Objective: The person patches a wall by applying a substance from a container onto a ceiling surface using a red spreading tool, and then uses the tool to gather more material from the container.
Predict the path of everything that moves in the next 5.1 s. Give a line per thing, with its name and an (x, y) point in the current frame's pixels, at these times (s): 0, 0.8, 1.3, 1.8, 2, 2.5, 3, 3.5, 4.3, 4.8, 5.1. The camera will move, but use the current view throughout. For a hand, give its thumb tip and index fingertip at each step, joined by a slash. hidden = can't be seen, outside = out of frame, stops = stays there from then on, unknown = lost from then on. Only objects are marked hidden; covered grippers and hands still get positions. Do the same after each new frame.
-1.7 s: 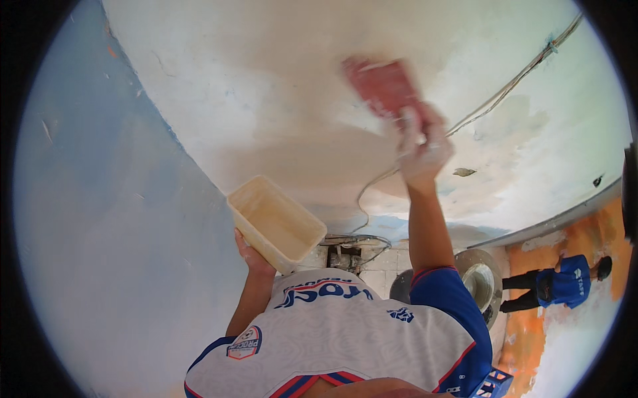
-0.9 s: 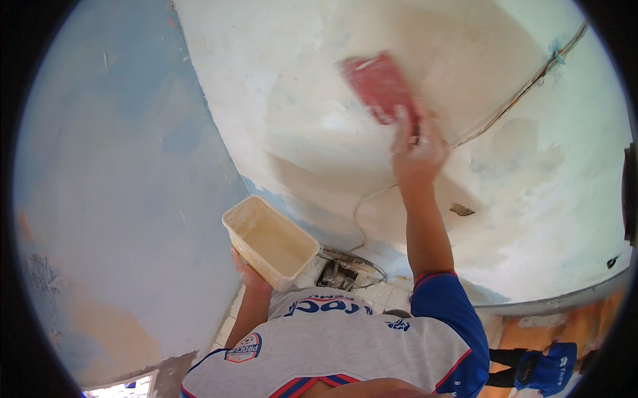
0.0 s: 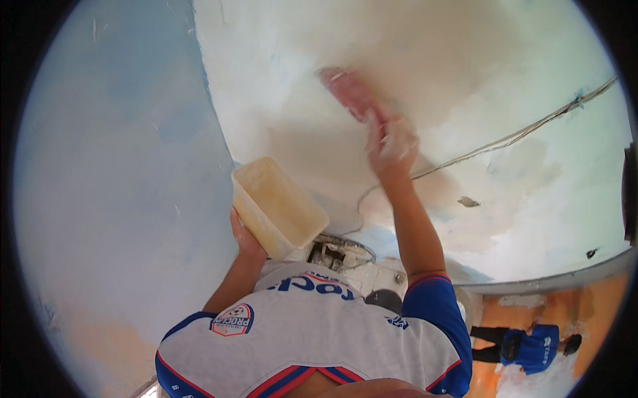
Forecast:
cream rectangular plastic tub: (277, 208) (255, 191) (243, 181) (242, 183) (240, 182) (234, 187) (230, 195) stops
red plastic putty spreader: (353, 96) (373, 107) (432, 111) (427, 89) (343, 106) (350, 119) (378, 103) (335, 121) (324, 129) (310, 119) (334, 108)
right hand: (384, 114)/(391, 104) (389, 130)/(392, 126) (423, 135)/(426, 132) (418, 126)/(419, 122) (366, 126)/(370, 120) (361, 143)/(365, 139) (374, 131)/(377, 126) (348, 146)/(350, 141) (339, 149)/(342, 144) (328, 138)/(330, 133) (364, 129)/(365, 124)

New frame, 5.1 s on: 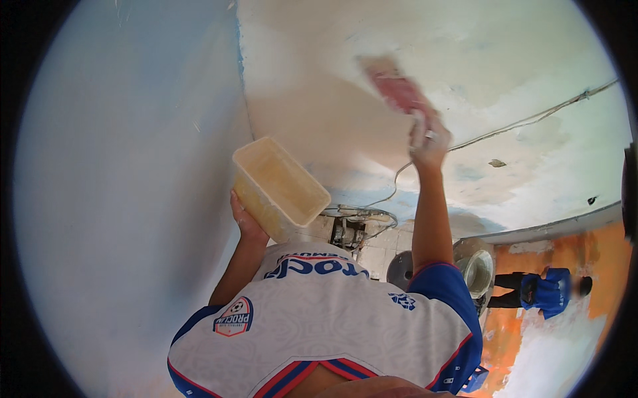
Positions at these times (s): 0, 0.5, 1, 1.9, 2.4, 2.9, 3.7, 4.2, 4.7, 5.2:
cream rectangular plastic tub: (279, 188) (276, 187) (276, 183) (281, 169) (287, 168) (293, 166) (336, 157) (322, 156) (321, 157) (307, 165)
red plastic putty spreader: (397, 89) (449, 81) (466, 88) (403, 100) (417, 109) (412, 129) (378, 168) (352, 157) (335, 166) (350, 169)
right hand: (430, 110)/(428, 105) (459, 102)/(454, 100) (471, 115)/(462, 113) (414, 123)/(412, 119) (421, 129)/(420, 125) (434, 148)/(435, 142) (399, 183)/(391, 168) (373, 167)/(370, 157) (357, 172)/(355, 169) (377, 177)/(376, 173)

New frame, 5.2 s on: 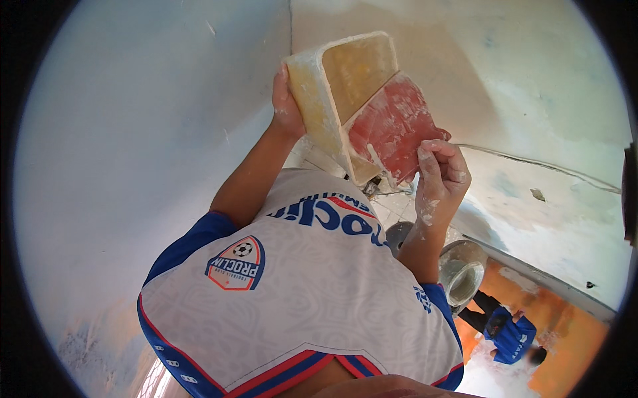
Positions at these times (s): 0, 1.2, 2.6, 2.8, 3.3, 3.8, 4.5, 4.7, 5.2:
cream rectangular plastic tub: (346, 102) (360, 79) (393, 104) (384, 103) (377, 104) (374, 103) (377, 107) (374, 107) (382, 108)
red plastic putty spreader: (395, 127) (451, 122) (551, 104) (521, 101) (542, 105) (516, 106) (499, 100) (562, 113) (500, 86)
left hand: (278, 64)/(321, 54) (302, 52)/(345, 46) (338, 78)/(370, 71) (329, 80)/(363, 72) (322, 80)/(356, 74) (319, 83)/(351, 75) (324, 85)/(355, 78) (322, 86)/(352, 78) (330, 82)/(362, 77)
right hand: (423, 150)/(424, 145) (462, 170)/(479, 139) (562, 120)/(565, 120) (547, 117)/(550, 119) (552, 124)/(556, 121) (536, 126)/(537, 123) (521, 117)/(523, 118) (558, 129)/(557, 124) (531, 113)/(529, 108)

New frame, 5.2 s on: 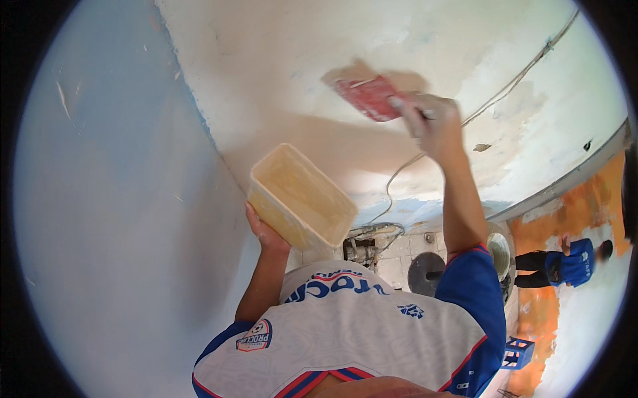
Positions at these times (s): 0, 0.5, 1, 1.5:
cream rectangular plastic tub: (302, 197) (319, 201) (349, 208) (419, 231)
red plastic putty spreader: (371, 98) (392, 76) (457, 170) (478, 212)
left hand: (245, 204)/(269, 182) (264, 199)/(288, 179) (304, 213)/(326, 191) (377, 228)/(397, 203)
right hand: (414, 93)/(411, 90) (425, 93)/(425, 88) (478, 178)/(475, 172) (493, 224)/(500, 212)

